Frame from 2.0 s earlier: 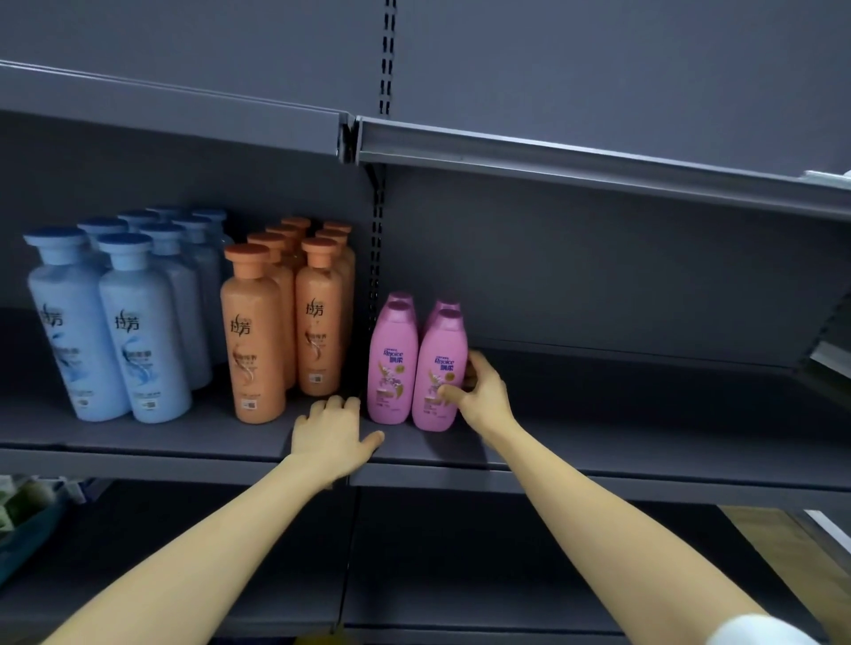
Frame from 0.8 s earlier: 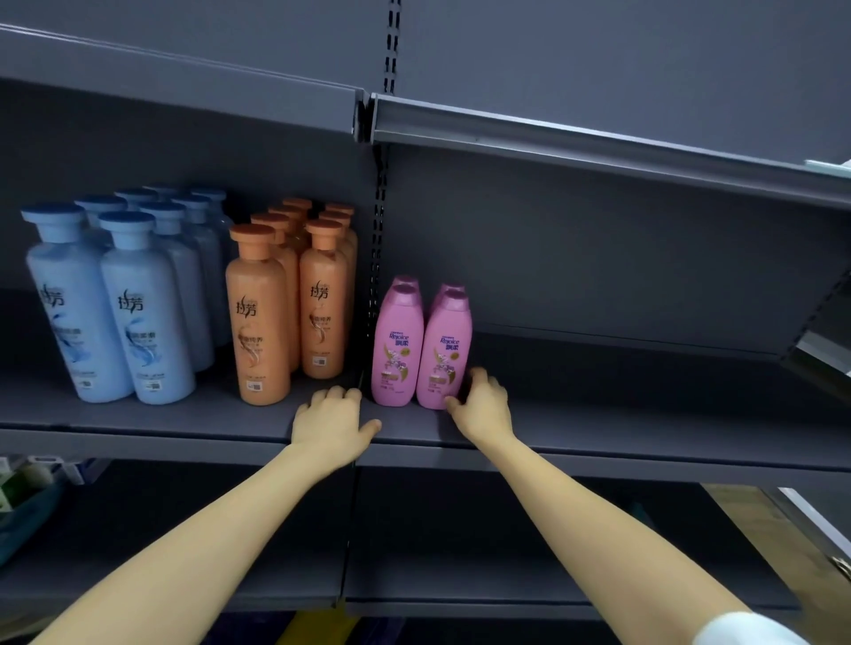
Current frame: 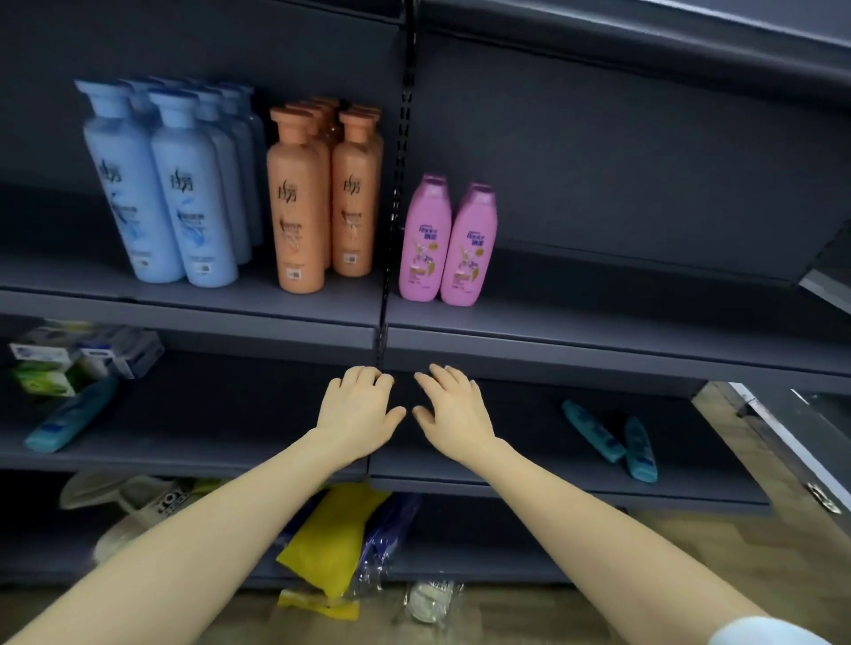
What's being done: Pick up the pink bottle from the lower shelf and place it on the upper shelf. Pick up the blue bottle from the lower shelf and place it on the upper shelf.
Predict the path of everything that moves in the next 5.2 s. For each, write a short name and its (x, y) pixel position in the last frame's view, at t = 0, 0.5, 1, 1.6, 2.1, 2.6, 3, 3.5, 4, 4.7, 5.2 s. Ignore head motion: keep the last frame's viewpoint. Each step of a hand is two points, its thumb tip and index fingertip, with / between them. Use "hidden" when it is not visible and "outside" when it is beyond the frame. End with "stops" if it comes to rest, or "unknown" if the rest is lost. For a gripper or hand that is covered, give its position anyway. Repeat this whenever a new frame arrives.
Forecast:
teal blue shampoo bottle: (72, 415) (72, 415) (72, 415) (72, 415) (72, 415) (72, 415) (72, 415) (77, 410) (19, 438) (38, 434) (171, 420)
left hand: (406, 400)/(392, 369) (348, 451)/(330, 427) (211, 504)/(180, 500) outside outside (20, 458)/(8, 452) (74, 438)/(47, 423) (81, 431)/(71, 408) outside/(13, 429) outside (90, 463)/(99, 426)
right hand: (417, 402)/(418, 367) (388, 461)/(387, 422) (264, 489)/(258, 449) outside outside (47, 481)/(54, 455) (79, 470)/(94, 454) (106, 463)/(112, 440) (54, 445)/(54, 449) (20, 454)/(48, 433) (157, 439)/(176, 406)

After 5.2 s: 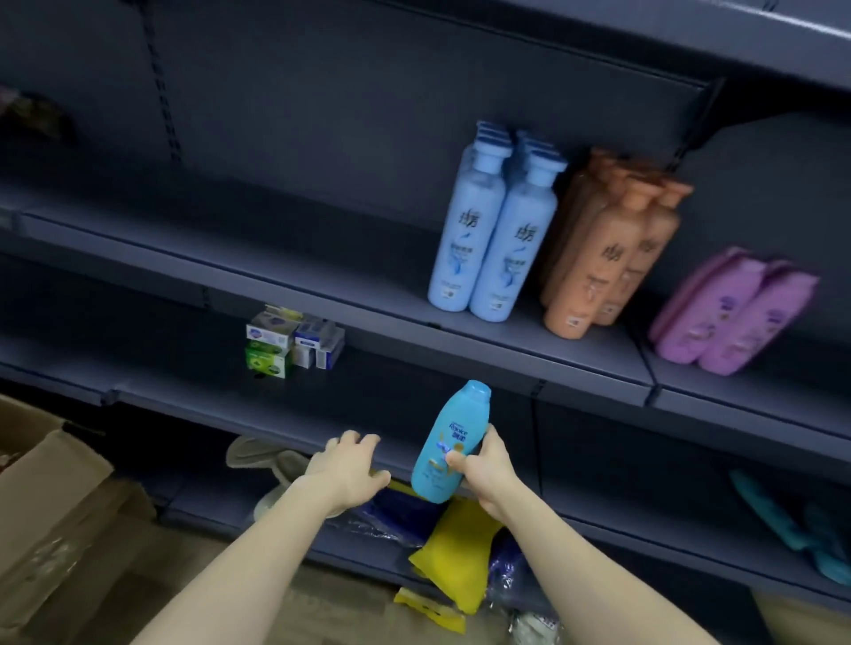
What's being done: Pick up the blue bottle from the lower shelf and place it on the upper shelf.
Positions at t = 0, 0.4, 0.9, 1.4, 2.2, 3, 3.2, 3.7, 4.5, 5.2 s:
teal blue shampoo bottle: (451, 442) (605, 479) (834, 579) outside outside (813, 330) (813, 330) (820, 333) stops
left hand: (390, 468)/(378, 431) (509, 484)/(489, 449) (734, 566)/(696, 520) outside outside (792, 384)/(759, 357) (797, 388)/(763, 361) (804, 389)/(771, 363) outside outside
right hand: (444, 457)/(456, 430) (598, 495)/(609, 466) (826, 600)/(835, 567) outside outside (803, 337)/(809, 317) (804, 338)/(808, 319) (811, 338)/(812, 318) outside outside

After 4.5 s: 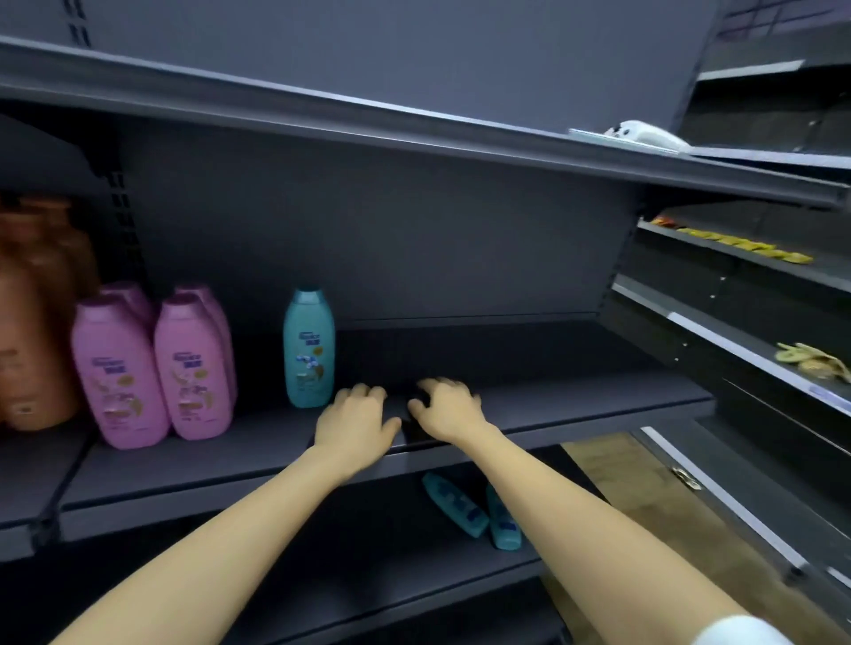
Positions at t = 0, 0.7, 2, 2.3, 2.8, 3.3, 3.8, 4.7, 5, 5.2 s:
teal blue shampoo bottle: (503, 519) (503, 519) (503, 519) (503, 519) (503, 519) (502, 501) (517, 524) (444, 527) (406, 514) (383, 485)
left hand: (400, 409)/(385, 385) (529, 465)/(519, 432) (536, 532)/(517, 511) (518, 546)/(498, 528) (498, 570)/(484, 555) (486, 578)/(477, 563) (512, 562)/(496, 550) (455, 539)/(441, 515) (417, 532)/(407, 496) (395, 496)/(386, 462)
right hand: (411, 397)/(419, 379) (540, 467)/(555, 443) (559, 532)/(559, 511) (535, 544)/(535, 527) (498, 542)/(509, 519) (492, 534)/(516, 513) (532, 517)/(519, 530) (473, 556)/(454, 546) (416, 560)/(399, 544) (388, 536)/(369, 513)

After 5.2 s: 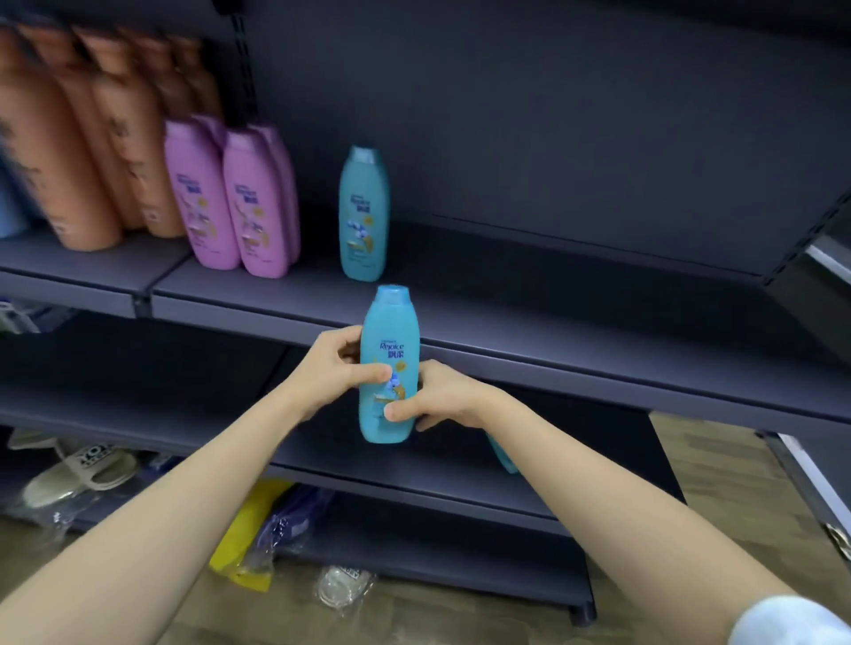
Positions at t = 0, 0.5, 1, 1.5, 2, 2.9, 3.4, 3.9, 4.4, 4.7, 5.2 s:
teal blue shampoo bottle: (390, 364) (415, 255) (420, 238) (416, 230) stops
teal blue shampoo bottle: (504, 456) (504, 456) (504, 456) (504, 456) (504, 456) (504, 456) (504, 456) (504, 456) (504, 456) (504, 456) (500, 439)
left hand: (397, 378)/(398, 344) (385, 266)/(373, 250) (356, 283)/(333, 260) (354, 283)/(331, 263) (375, 288)/(355, 274) (573, 410)/(561, 370) (588, 513)/(575, 473) (529, 509)/(515, 479) (505, 505)/(489, 481) (491, 499)/(478, 476) (454, 483)/(444, 460)
right hand: (381, 411)/(375, 387) (398, 283)/(412, 255) (405, 265)/(421, 237) (403, 260)/(415, 231) (426, 275)/(456, 254) (579, 413)/(601, 399) (609, 517)/(628, 498) (545, 518)/(560, 507) (514, 492)/(521, 481) (503, 471)/(521, 452) (493, 473)/(519, 456)

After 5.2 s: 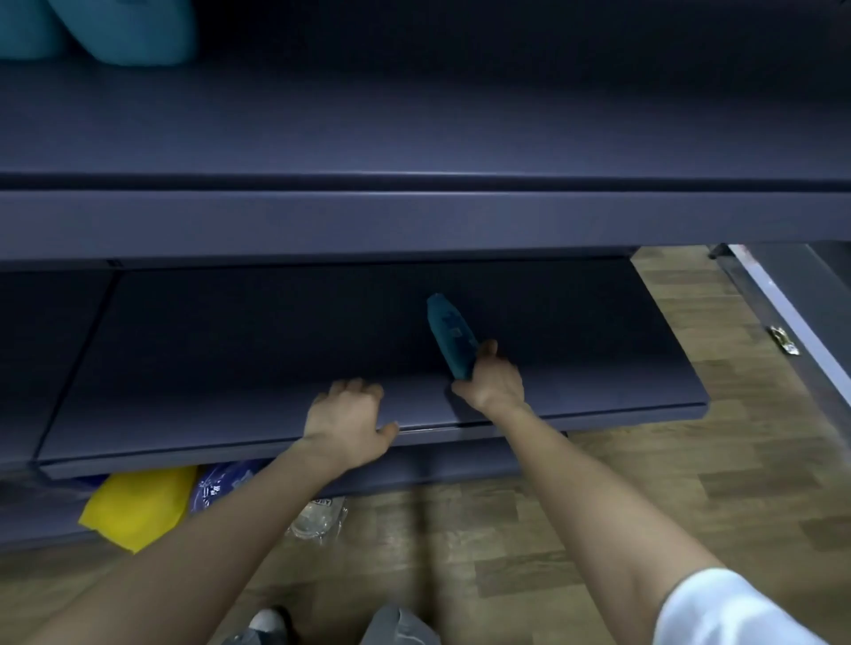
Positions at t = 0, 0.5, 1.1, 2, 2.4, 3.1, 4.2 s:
teal blue shampoo bottle: (453, 336) (423, 404) (141, 448) hidden outside outside outside
left hand: (398, 416)/(380, 385) (373, 442)/(347, 436) (261, 458)/(270, 434) outside outside outside outside
right hand: (452, 382)/(483, 351) (446, 408)/(447, 411) (288, 440)/(265, 411) outside (110, 93)/(164, 25) outside (146, 30)/(223, 77)

